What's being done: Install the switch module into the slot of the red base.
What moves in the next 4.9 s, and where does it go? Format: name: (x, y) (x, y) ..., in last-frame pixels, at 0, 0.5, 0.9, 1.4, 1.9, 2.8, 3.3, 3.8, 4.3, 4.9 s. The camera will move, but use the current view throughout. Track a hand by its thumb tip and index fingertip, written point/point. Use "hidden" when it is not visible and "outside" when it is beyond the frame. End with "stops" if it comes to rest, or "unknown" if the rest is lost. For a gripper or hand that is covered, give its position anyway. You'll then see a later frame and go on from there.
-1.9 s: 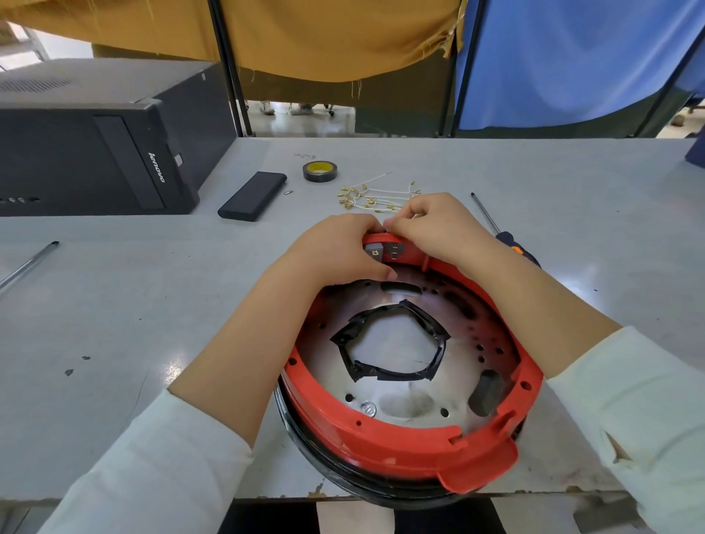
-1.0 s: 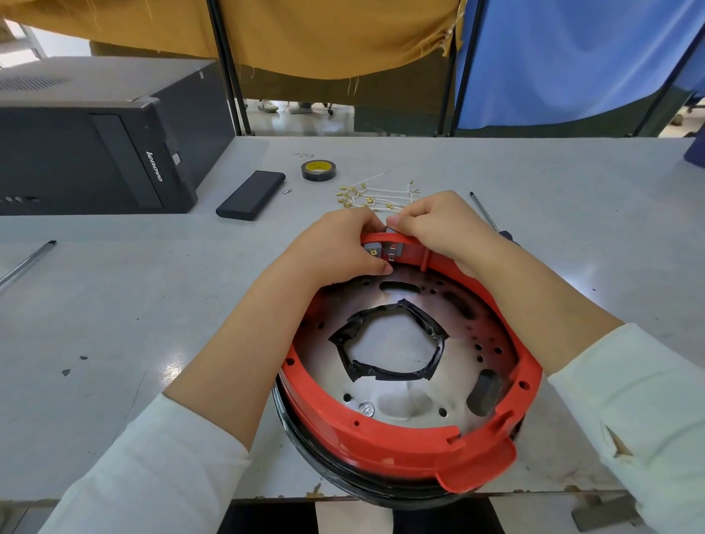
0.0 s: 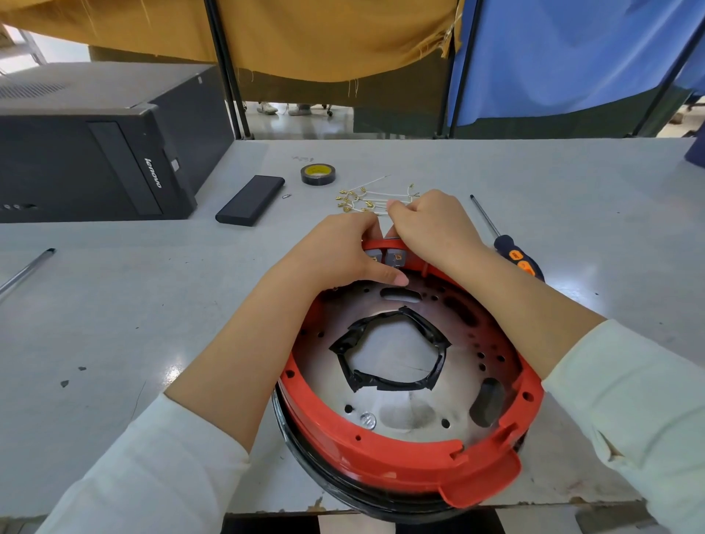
round red base with metal plate: (407, 377) (408, 377) (408, 377) (418, 400) (418, 399) (419, 394) (418, 372) (407, 347) (376, 341) (366, 338)
grey rocker switch: (395, 258) (395, 256) (395, 256) (370, 274) (369, 276) (368, 276) (364, 275) (359, 259) (348, 239) (327, 247)
black power socket module: hidden hidden hidden (330, 236) (330, 236) (330, 236) (330, 236) (323, 243) (356, 208) (453, 220)
left hand: (408, 279)/(375, 249) (409, 269)/(375, 250) (407, 267)/(385, 250) (364, 249)/(355, 276) (357, 257)/(362, 245) (352, 258)/(373, 250) (313, 238)/(327, 217) (316, 243)/(326, 232) (350, 206)/(360, 193) (305, 251)/(320, 226)
right hand: (394, 200)/(393, 232) (394, 209)/(413, 238) (393, 220)/(389, 229) (426, 269)/(426, 279) (425, 270)/(426, 279) (408, 299)/(418, 282) (413, 283)/(416, 274) (404, 266)/(411, 258) (357, 232)/(360, 207) (427, 231)/(431, 212)

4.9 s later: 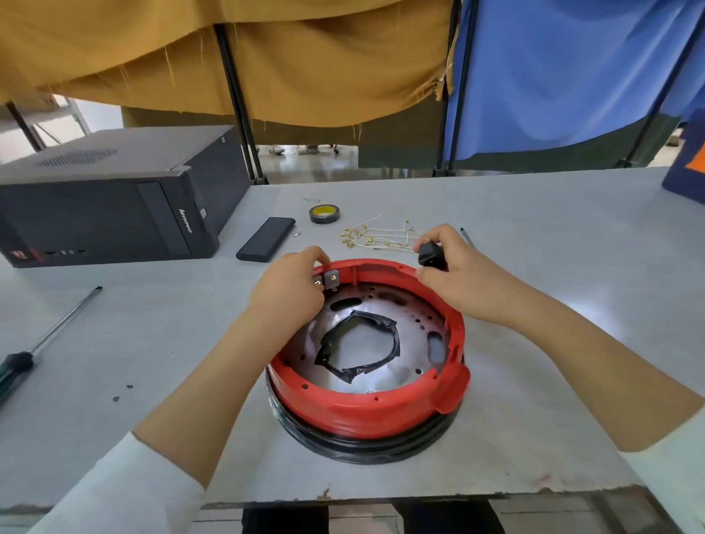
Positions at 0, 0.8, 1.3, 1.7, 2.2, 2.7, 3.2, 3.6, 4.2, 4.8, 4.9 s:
round red base with metal plate: (367, 358) (372, 363) (356, 386) (362, 389) (387, 367) (390, 367) (391, 367) (391, 363) (392, 367) stops
grey rocker switch: (332, 280) (284, 356) (249, 411) (260, 425) (348, 427) (352, 429) (353, 429) (353, 428) (350, 433) stops
black power socket module: (432, 255) (431, 278) (415, 232) (390, 238) (386, 237) (369, 257) (369, 264) (368, 265) (372, 270) (363, 265) (362, 265)
left hand: (313, 283)/(326, 261) (385, 284)/(387, 245) (295, 291)/(299, 282) (371, 281)/(371, 276) (369, 273)/(355, 256) (357, 274)/(358, 259) (360, 275)/(362, 262) (362, 252)/(367, 264) (379, 255)/(367, 268) (379, 259)/(361, 268) (382, 262)/(361, 267)
right hand: (412, 264)/(415, 248) (442, 294)/(433, 271) (394, 237)/(391, 228) (402, 263)/(379, 227) (379, 250)/(372, 227) (363, 269)/(357, 248) (363, 281)/(360, 259) (367, 247)/(371, 253) (374, 260)/(373, 259) (368, 263)/(376, 264) (365, 263)/(377, 264)

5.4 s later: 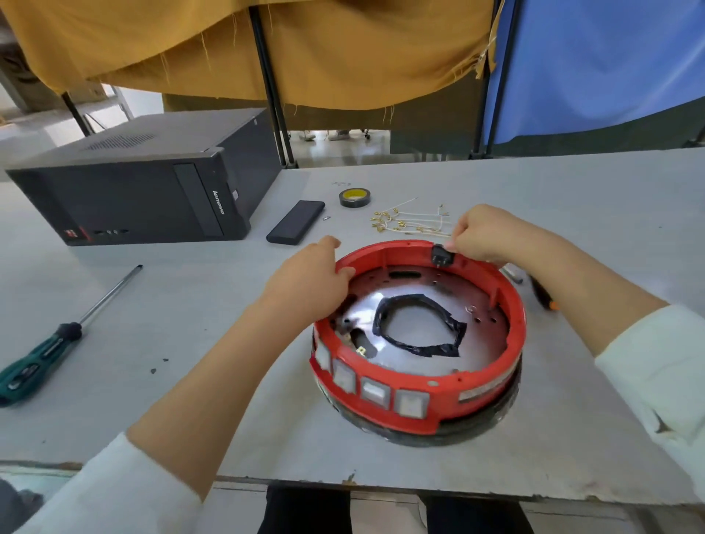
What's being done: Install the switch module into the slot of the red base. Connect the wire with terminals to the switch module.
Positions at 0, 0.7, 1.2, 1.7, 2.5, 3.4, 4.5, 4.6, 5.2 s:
round red base with metal plate: (418, 341) (436, 361) (408, 333) (417, 326) (415, 327) stops
grey rocker switch: (322, 353) (369, 289) (400, 248) stops
black power socket module: (442, 257) (537, 349) (456, 370) (464, 373) hidden hidden hidden hidden hidden
white looped wire with brass terminals: (401, 221) (401, 221) (401, 221) (401, 221) (400, 221) (378, 223) (399, 226) (399, 224) (404, 193)
left hand: (352, 265)/(335, 239) (378, 235)/(372, 240) (389, 232)/(376, 252) (392, 232)/(378, 253) (390, 235)/(379, 256) stops
right hand: (449, 245)/(455, 248) (436, 249)/(449, 254) (428, 221)/(435, 238) (415, 239)/(403, 240) (423, 219)/(419, 221) (402, 215)/(398, 205) (435, 237)/(432, 238) (436, 236)/(434, 235) (452, 206)/(451, 209)

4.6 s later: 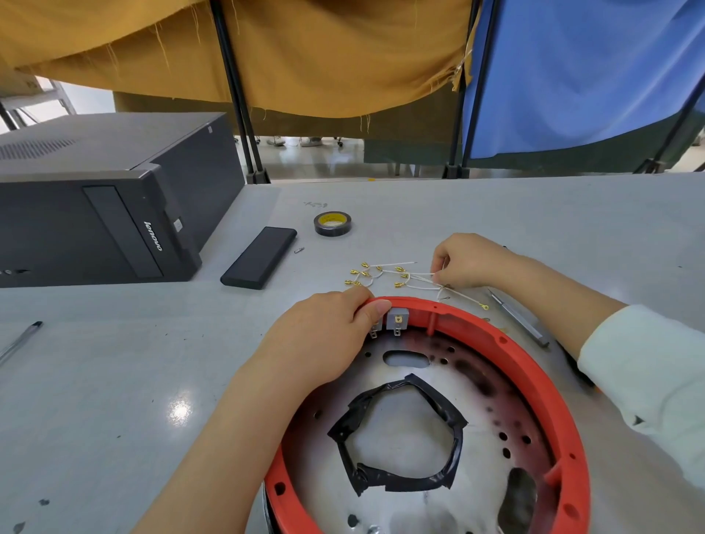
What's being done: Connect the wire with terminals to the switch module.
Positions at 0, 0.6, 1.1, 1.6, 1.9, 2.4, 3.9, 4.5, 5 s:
round red base with metal plate: (425, 437) (422, 437) (418, 440) (413, 461) (416, 456) (416, 456) (452, 486) (456, 489) (457, 491)
grey rocker switch: (397, 319) (398, 319) (399, 320) (399, 323) (402, 326) (402, 326) (403, 341) stops
black power socket module: hidden hidden outside outside (504, 529) (504, 529) (566, 498) (583, 517) (592, 521)
white looped wire with brass terminals: (397, 275) (403, 233) (430, 245) (477, 226) (426, 291) (449, 351) (415, 444) (404, 438) (405, 439)
left hand: (387, 294)/(362, 323) (385, 293)/(368, 320) (382, 292)/(369, 316) (381, 293)/(369, 291) (317, 224)/(339, 237) (326, 252)/(356, 261) (399, 311)/(392, 318) (402, 304)/(403, 317) (403, 306)/(403, 323)
right hand: (435, 277)/(433, 276) (453, 241)/(452, 246) (485, 247)/(479, 253) (504, 234)/(493, 242) (473, 258)/(463, 267) (461, 310)/(448, 307) (418, 353)/(415, 380) (412, 355)/(409, 381) (415, 363)/(417, 374)

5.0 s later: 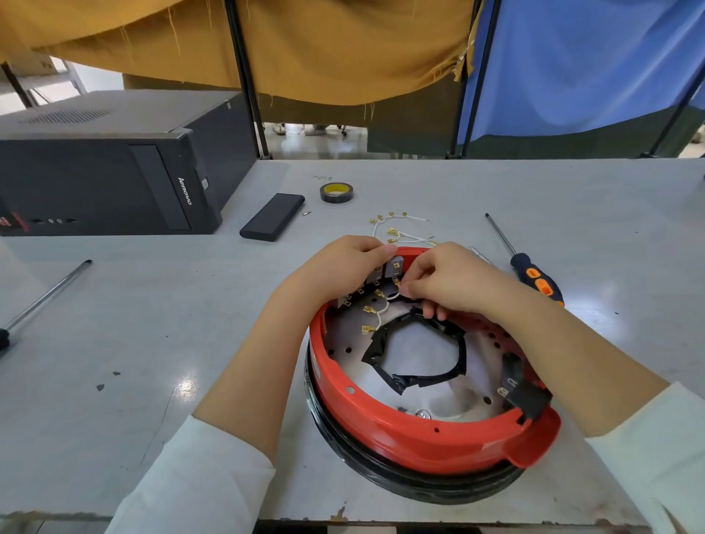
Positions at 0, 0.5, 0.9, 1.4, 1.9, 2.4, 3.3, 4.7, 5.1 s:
white looped wire with brass terminals: (386, 299) (386, 301) (386, 299) (377, 300) (381, 310) (376, 308) (368, 306) stops
left hand: (393, 242)/(393, 260) (393, 243)/(391, 261) (393, 242)/(393, 260) (395, 243)/(394, 265) (398, 243)/(394, 267) (398, 243)/(392, 269) (396, 245)/(389, 276) (397, 244)/(392, 279) (393, 244)/(385, 271)
right hand: (401, 288)/(402, 294) (399, 284)/(397, 290) (408, 283)/(405, 293) (389, 278)/(396, 281) (378, 283)/(395, 296) (381, 281)/(388, 292) (366, 284)/(382, 293) (362, 292)/(375, 304) (370, 290)/(355, 293)

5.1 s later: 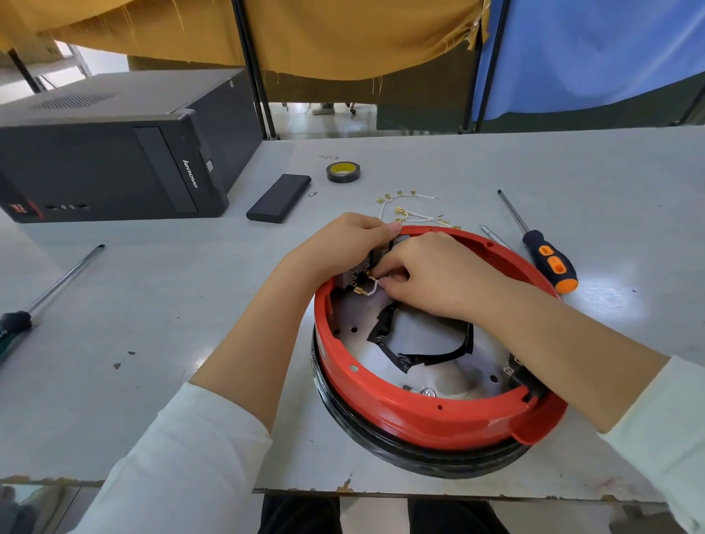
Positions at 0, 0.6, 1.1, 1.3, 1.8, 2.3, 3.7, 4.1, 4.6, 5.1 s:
round red base with metal plate: (435, 350) (437, 351) (438, 350) (438, 350) (439, 349) (438, 350) (444, 341) (450, 334) stops
black power socket module: (529, 379) (529, 384) (529, 380) (529, 380) (529, 379) (529, 379) (540, 390) (540, 388) stops
white looped wire with brass terminals: (369, 286) (368, 286) (367, 283) (357, 289) (356, 287) (358, 288) (405, 267) stops
short white wire with brass terminals: hidden hidden hidden hidden hidden hidden (411, 218) (411, 218) (411, 221) (410, 194)
left hand: (400, 223)/(391, 251) (399, 226)/(401, 246) (399, 224)/(400, 251) (400, 225)/(400, 250) (400, 225)/(398, 252) (402, 224)/(401, 253) (395, 226)/(411, 248) (394, 227)/(409, 248) (393, 227)/(409, 248) (395, 227)/(409, 241)
right hand: (375, 270)/(361, 274) (380, 265)/(367, 274) (360, 290)/(357, 284) (351, 294)/(365, 295) (357, 288)/(371, 298) (358, 294)/(364, 296) (427, 217)/(423, 224) (422, 234)/(422, 238) (434, 214)/(421, 221) (423, 192)/(419, 197)

